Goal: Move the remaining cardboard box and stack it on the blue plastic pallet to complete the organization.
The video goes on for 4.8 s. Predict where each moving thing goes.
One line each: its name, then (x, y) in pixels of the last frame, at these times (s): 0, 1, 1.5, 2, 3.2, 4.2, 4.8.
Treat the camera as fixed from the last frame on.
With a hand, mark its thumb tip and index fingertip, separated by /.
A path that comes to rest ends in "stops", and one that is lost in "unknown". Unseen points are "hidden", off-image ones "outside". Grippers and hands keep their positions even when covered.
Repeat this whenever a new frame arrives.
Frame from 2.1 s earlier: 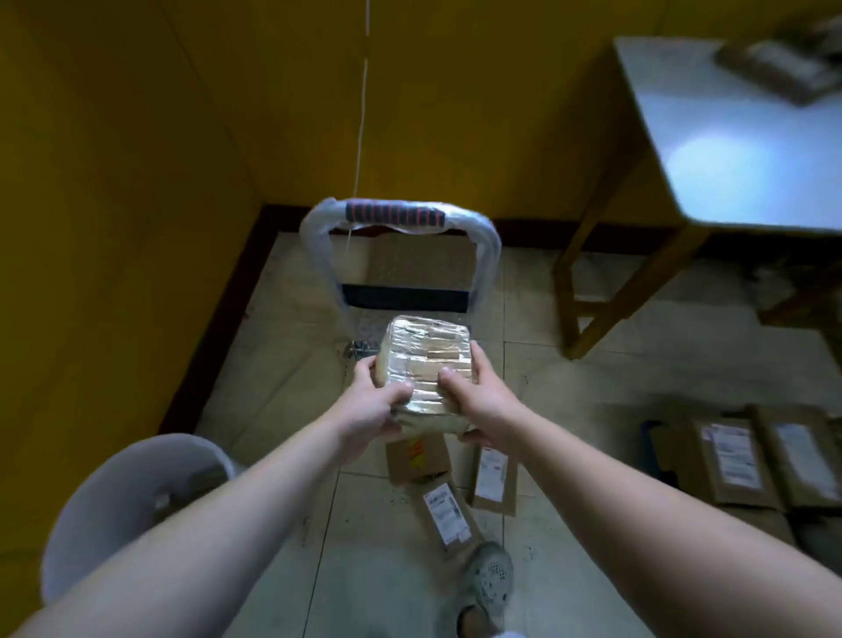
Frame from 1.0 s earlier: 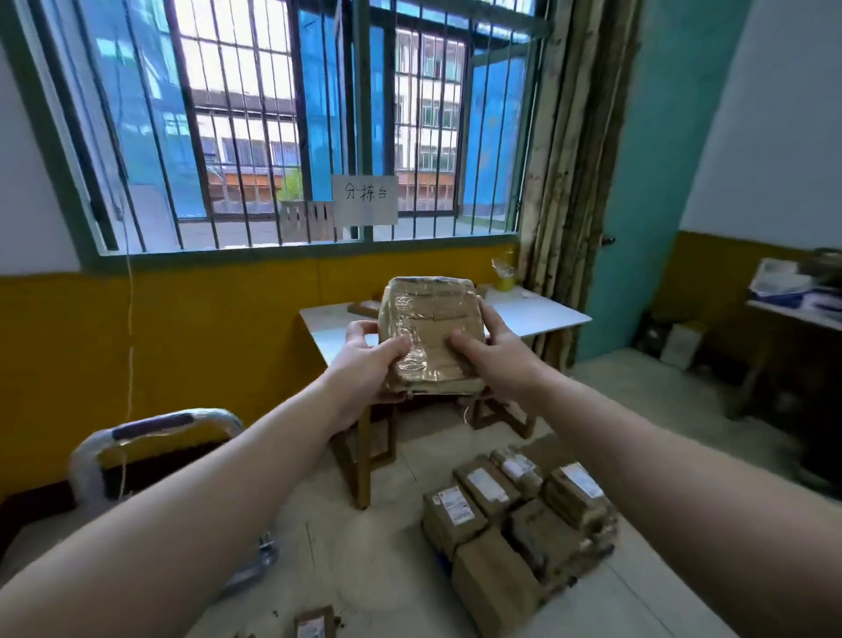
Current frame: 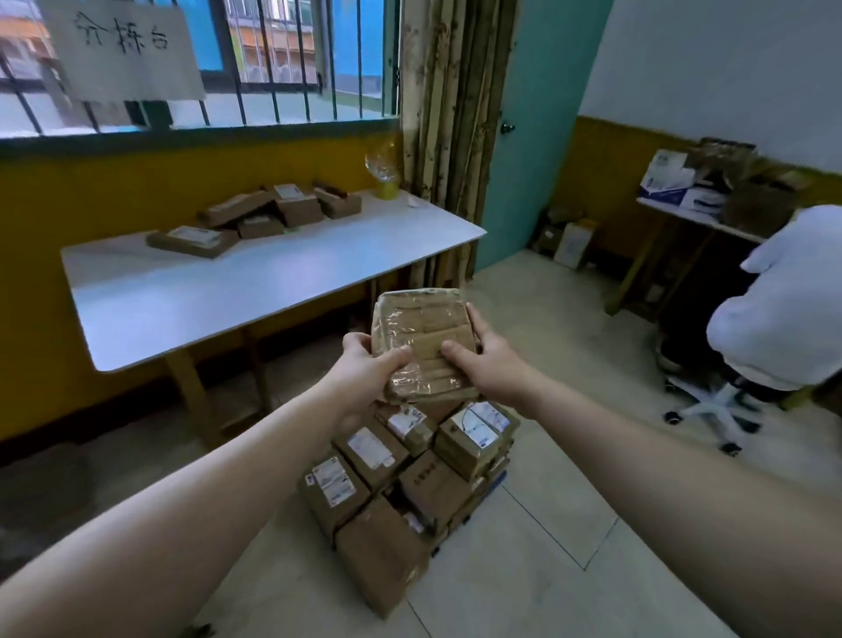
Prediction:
box wrapped in clear tape: (425, 345) (419, 464) (427, 489) (426, 492) (436, 476) stops
left hand: (409, 346)/(381, 339) (425, 450)/(405, 461) (433, 477)/(416, 486) (435, 477)/(414, 485) outside outside outside
right hand: (437, 343)/(463, 300) (465, 427)/(453, 406) (473, 457)/(458, 436) (473, 456)/(458, 435) (324, 576)/(313, 545) outside/(204, 609) outside

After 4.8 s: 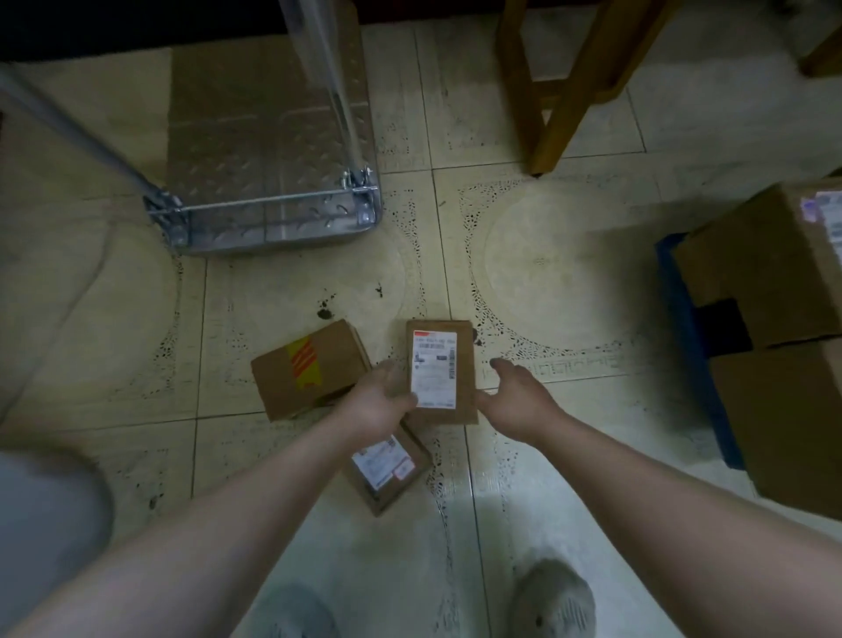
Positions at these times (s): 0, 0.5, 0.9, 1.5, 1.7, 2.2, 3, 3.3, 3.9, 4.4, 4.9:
cardboard box with red-topped label: (441, 371) (437, 372) (443, 291) (470, 132) hidden hidden hidden hidden hidden outside outside
left hand: (412, 391)/(388, 354) (425, 383)/(423, 380) (430, 314)/(399, 278) (430, 226)/(373, 129) unknown
right hand: (465, 389)/(490, 359) (440, 387)/(453, 376) (458, 316)/(466, 283) (489, 223)/(582, 99) unknown

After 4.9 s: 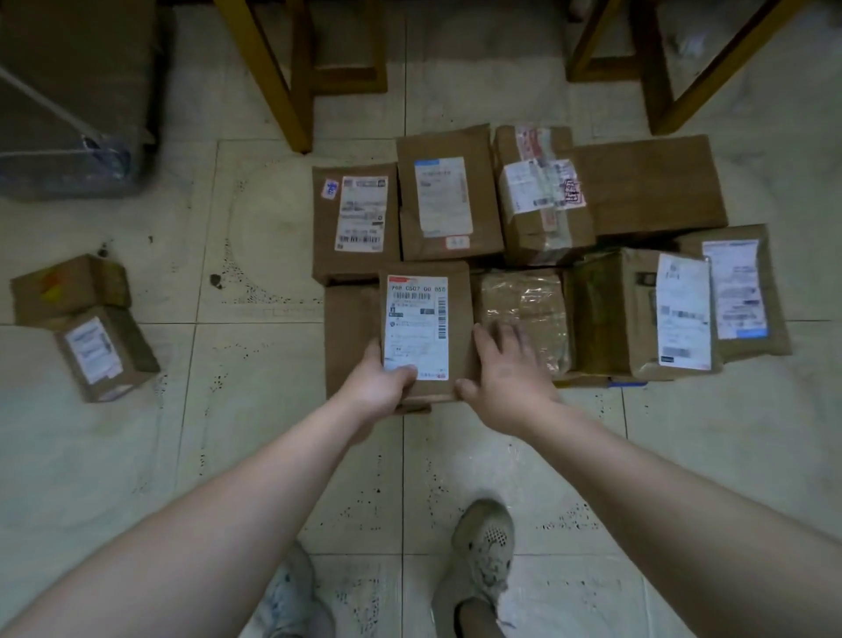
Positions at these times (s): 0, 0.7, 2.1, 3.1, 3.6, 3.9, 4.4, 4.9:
flat cardboard box with white label and small sticker: (104, 353) (104, 353) (104, 353) (104, 353) (100, 350) (10, 311) outside hidden
left hand: (410, 369)/(395, 342) (400, 365)/(359, 329) unknown

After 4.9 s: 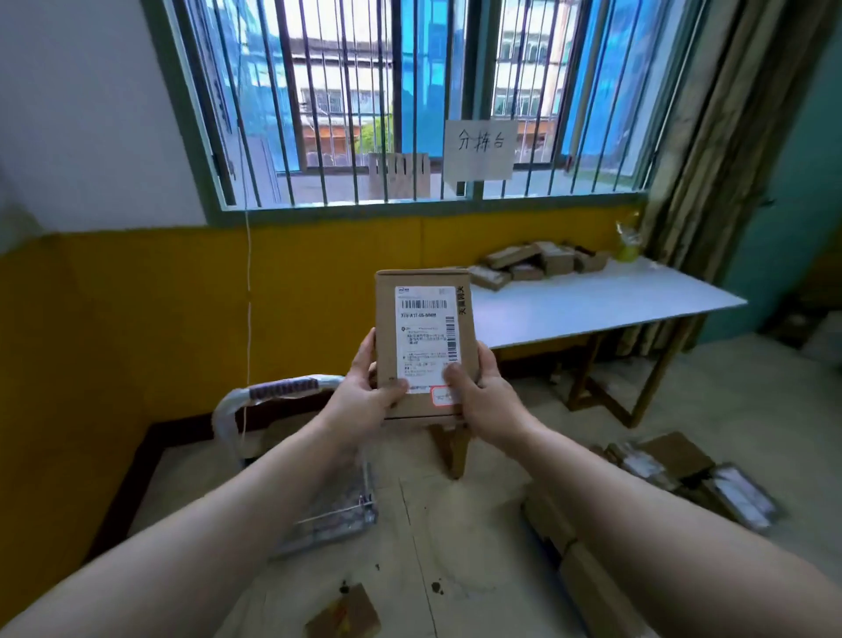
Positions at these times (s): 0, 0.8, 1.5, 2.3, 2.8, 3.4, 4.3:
flat cardboard box with white label and small sticker: (425, 343) (726, 345) (697, 382) (619, 530) (613, 569) stops
left hand: (407, 383)/(377, 324) (716, 383)/(668, 316) (689, 396)/(652, 361) (623, 553)/(586, 531) (619, 595)/(587, 578) (627, 599)/(595, 577) (602, 575)/(564, 573)
right hand: (445, 361)/(458, 337) (771, 366)/(766, 343) (741, 396)/(737, 385) (662, 509)/(647, 488) (658, 568)/(639, 539) (658, 570)/(643, 546) (650, 558)/(636, 531)

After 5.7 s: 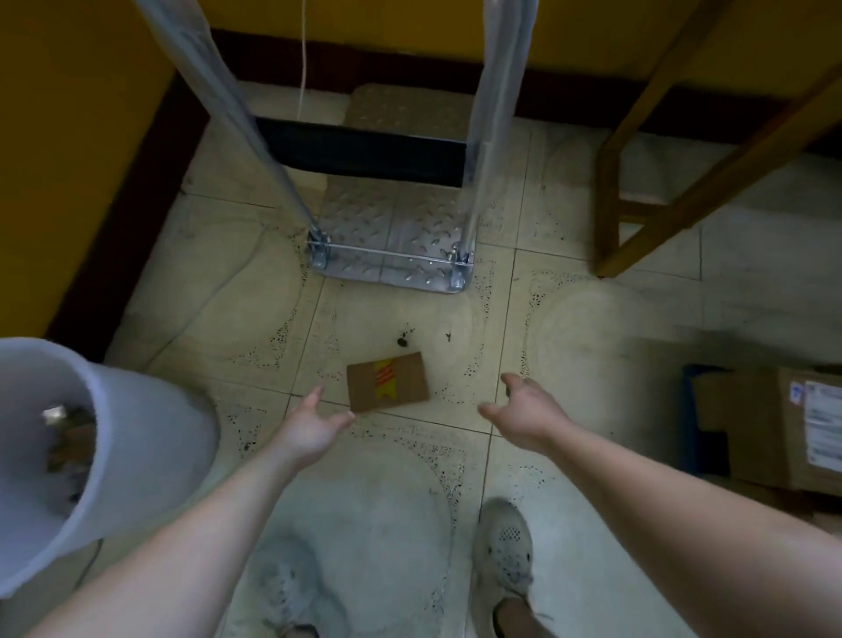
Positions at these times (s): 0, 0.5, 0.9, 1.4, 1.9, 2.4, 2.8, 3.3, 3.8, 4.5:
cardboard box with yellow and red tape: (387, 381) (387, 381) (380, 389) (307, 337) hidden hidden hidden hidden hidden hidden
left hand: (352, 412)/(320, 381) (356, 384)/(331, 369) (355, 388)/(338, 373) (209, 347)/(153, 261) unknown
right hand: (478, 401)/(504, 369) (405, 382)/(431, 365) (397, 391)/(421, 379) (358, 315)/(432, 261) unknown

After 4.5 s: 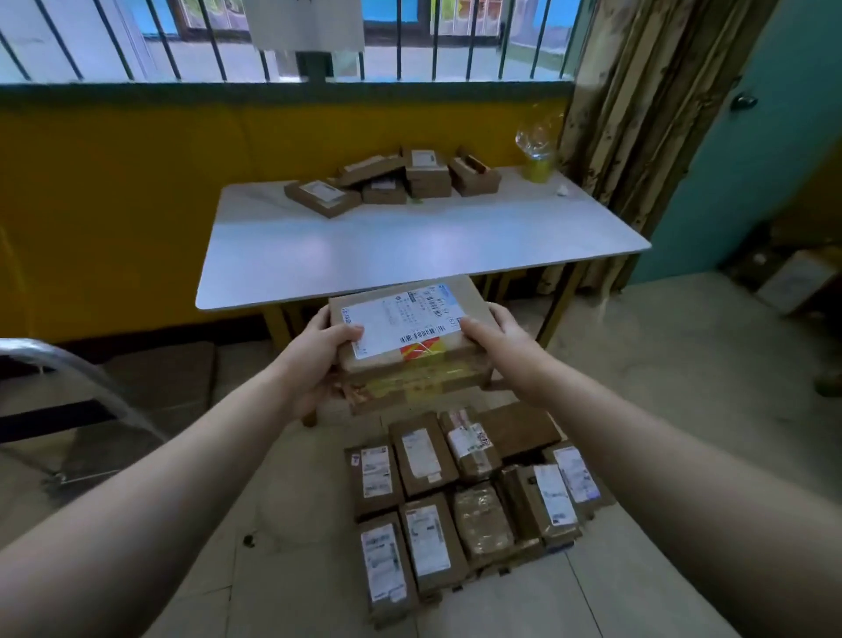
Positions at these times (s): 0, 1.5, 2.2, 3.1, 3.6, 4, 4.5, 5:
cardboard box with yellow and red tape: (412, 338) (534, 405) (522, 422) stops
left hand: (360, 330)/(356, 308) (492, 438)/(475, 413) (483, 466)/(472, 437) (510, 517)/(492, 481) (505, 546)/(499, 490) (507, 538)/(489, 484) (506, 532)/(481, 490) (422, 548)/(386, 525)
right hand: (459, 316)/(466, 304) (550, 429)/(526, 383) (539, 448)/(514, 404) (555, 527)/(536, 474) (558, 520)/(539, 480) (559, 516)/(539, 480) (548, 530)/(532, 481) (486, 551)/(466, 506)

